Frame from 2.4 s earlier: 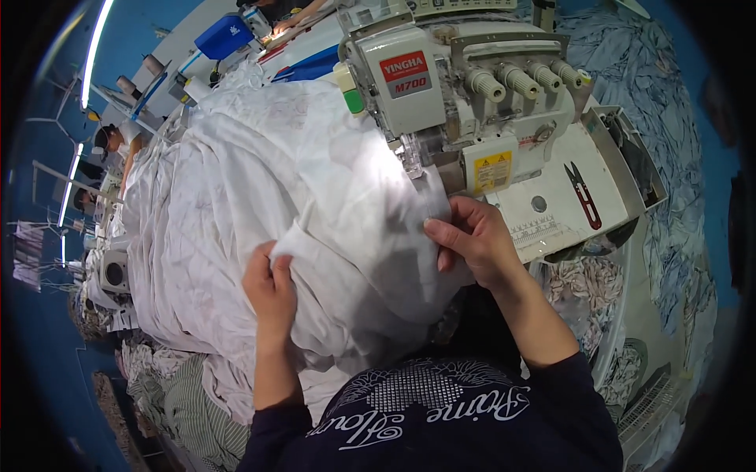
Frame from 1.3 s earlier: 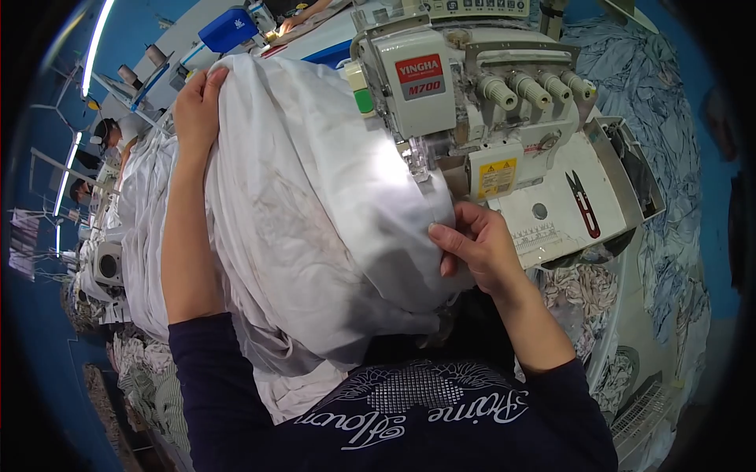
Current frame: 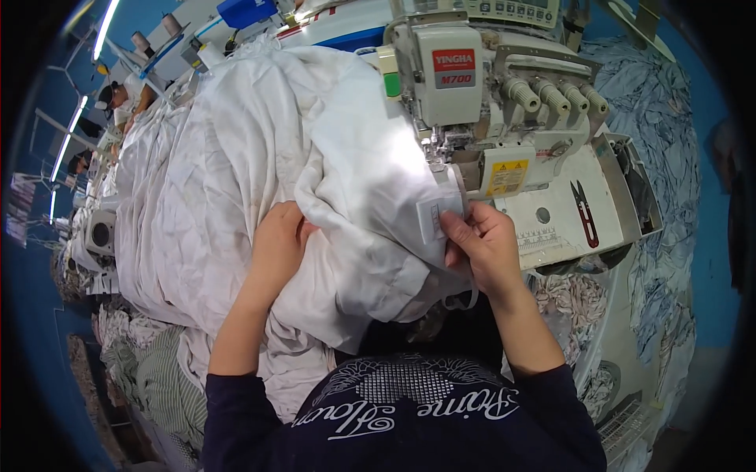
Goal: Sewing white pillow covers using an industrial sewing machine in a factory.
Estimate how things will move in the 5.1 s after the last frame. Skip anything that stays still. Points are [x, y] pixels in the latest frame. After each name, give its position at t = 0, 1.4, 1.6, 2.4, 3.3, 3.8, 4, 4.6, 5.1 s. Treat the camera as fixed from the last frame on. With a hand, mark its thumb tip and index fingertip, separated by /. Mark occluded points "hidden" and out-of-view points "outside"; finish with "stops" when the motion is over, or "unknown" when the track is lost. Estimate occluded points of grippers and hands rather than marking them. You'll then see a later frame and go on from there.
white and pink fabric cover: [325, 201] [316, 191] [314, 191] [314, 186] [269, 178] [267, 182] [255, 190] [256, 192] [247, 230]
red and black thread snips: [585, 214] [585, 214] [585, 214] [585, 214] [602, 192] [439, 178] [419, 167] [426, 161] [597, 198]
left hand: [317, 224]/[309, 213] [412, 225]/[437, 202] [398, 236]/[422, 222] [395, 208]/[417, 186] [337, 149]/[350, 127] [335, 154]/[349, 130] [332, 157]/[350, 133] [338, 155]/[351, 131] [173, 268]/[170, 247]
right hand: [444, 217]/[445, 230] [457, 222]/[451, 232] [455, 222]/[452, 231] [440, 220]/[444, 191] [600, 206]/[605, 196] [453, 201]/[454, 160] [434, 184]/[445, 161] [436, 177]/[447, 163] [589, 197]/[600, 192]

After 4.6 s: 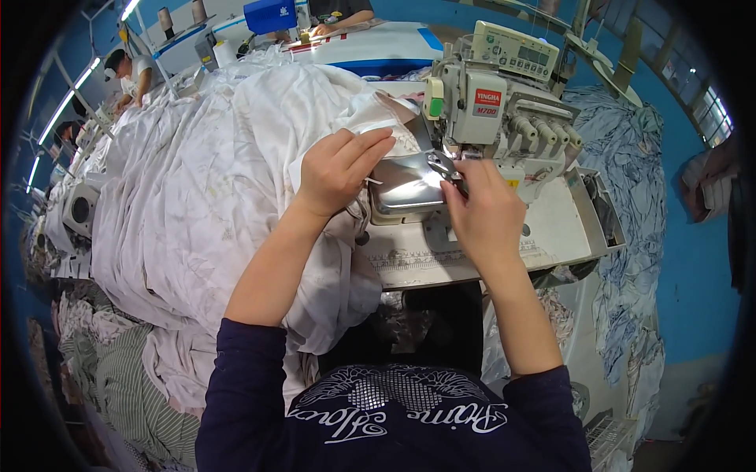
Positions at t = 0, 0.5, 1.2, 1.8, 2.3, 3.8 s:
white and pink fabric cover: [289, 177] [251, 223] [225, 244] [172, 297] [213, 260] [226, 245]
red and black thread snips: [446, 170] [567, 219] [560, 226] stops
left hand: [371, 157]/[388, 138] [171, 247]/[172, 224] [135, 311]/[137, 293] [136, 429]/[130, 419] [131, 368]/[122, 363] [140, 287]/[149, 259]
right hand: [451, 185]/[462, 174] [561, 217]/[570, 214] [489, 241]/[490, 234] [238, 126]/[250, 100] [220, 160]/[231, 156] [239, 183]/[230, 144]

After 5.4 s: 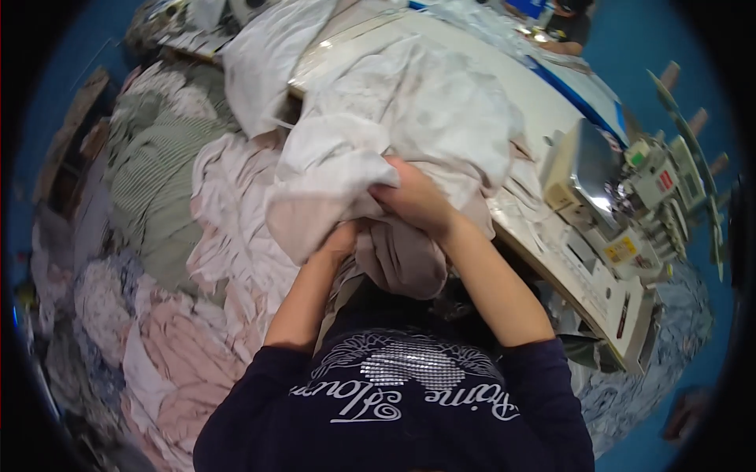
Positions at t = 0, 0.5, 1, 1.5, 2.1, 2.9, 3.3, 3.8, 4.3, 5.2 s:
white and pink fabric cover: [384, 159] [136, 335] [164, 378] stops
white and pink fabric cover: [242, 212] [242, 212] [242, 212] [242, 212] [308, 223] [334, 174] [332, 169] [366, 230] [375, 240] [332, 244]
left hand: [360, 209]/[356, 187] [160, 313]/[132, 314] [232, 273]/[216, 284] [306, 254]/[309, 265] [337, 261]/[327, 231] [254, 140]/[264, 132] [243, 72]/[264, 74] [391, 169]/[402, 159] [295, 246]/[298, 253] [241, 185]/[254, 176]
right hand: [372, 184]/[367, 170] [436, 199]/[426, 191] [457, 252]/[450, 250] [422, 277]/[420, 270] [395, 283]/[389, 288] [424, 165]/[414, 161] [418, 164]/[417, 160] [439, 195]/[429, 167] [593, 277]/[589, 253] [451, 299]/[445, 291]

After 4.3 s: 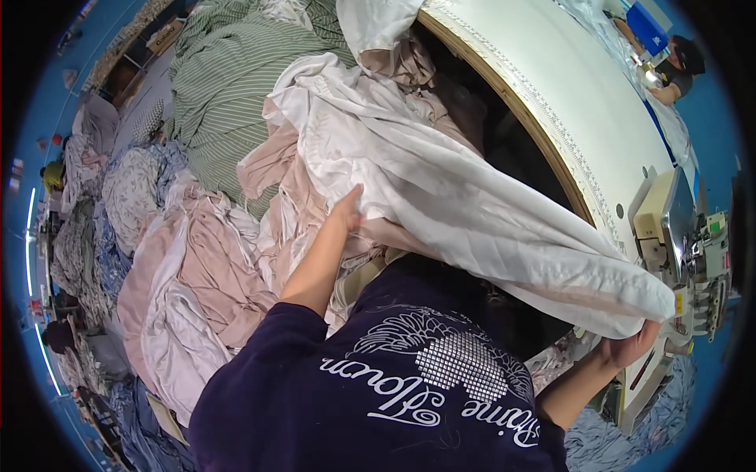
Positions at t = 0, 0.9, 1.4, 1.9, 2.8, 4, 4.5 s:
white and pink fabric cover: [443, 201] [380, 194] [370, 157] [433, 211] [468, 216] [510, 230] hidden
left hand: [355, 182]/[355, 190] [324, 99]/[341, 93] [426, 203]/[413, 137] [464, 235]/[473, 212] [501, 281]/[511, 278] [314, 124]/[341, 96] unknown
right hand: [649, 314]/[652, 289] [535, 286]/[528, 276] [659, 139]/[627, 93] [686, 321]/[692, 281] [573, 369]/[565, 356] [653, 338]/[671, 312] unknown

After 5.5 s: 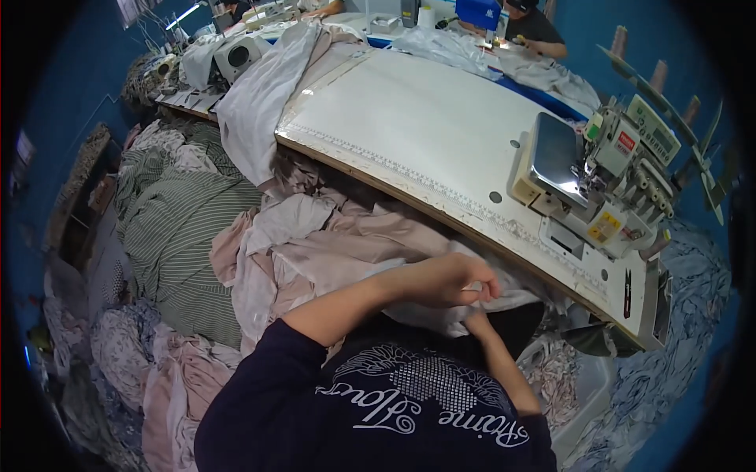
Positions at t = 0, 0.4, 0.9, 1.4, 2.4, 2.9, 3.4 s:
white and pink fabric cover: [354, 254] [343, 253] [382, 262] [372, 255] [376, 282] [375, 261] [374, 260]
white and pink fabric cover: [272, 94] [272, 94] [272, 94] [272, 94] [284, 149] [330, 133] [236, 188]
left hand: [485, 297]/[495, 294] [470, 300]/[481, 277] [389, 259]/[394, 250] [319, 135]/[288, 101] [247, 143]/[245, 121] [286, 109]/[276, 111] [94, 216]/[109, 188]
right hand: [459, 305]/[459, 293] [450, 309]/[453, 293] [483, 311]/[493, 290] [455, 308]/[451, 299] [450, 301]/[448, 295] [446, 319]/[445, 309] [426, 318]/[425, 311]

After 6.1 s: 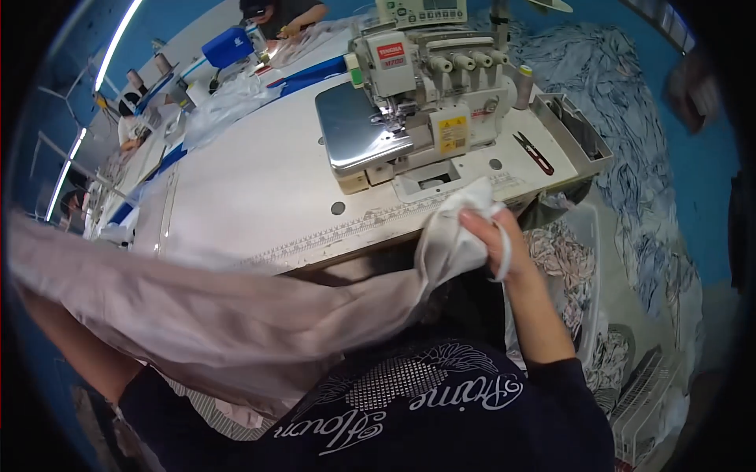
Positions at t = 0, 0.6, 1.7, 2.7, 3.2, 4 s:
white and pink fabric cover: [283, 319] [323, 244] [340, 220] [355, 212] [353, 208] [357, 221]
left hand: [46, 256]/[47, 244] [276, 141]/[277, 120] [372, 153]/[373, 154] [381, 141]/[383, 133] [378, 146]/[382, 135] [371, 183]/[387, 168]
right hand: [464, 215]/[456, 203] [397, 165]/[396, 154] [404, 174]/[407, 127] [411, 132]/[423, 143] [422, 165]/[429, 151] [410, 185]/[410, 182]

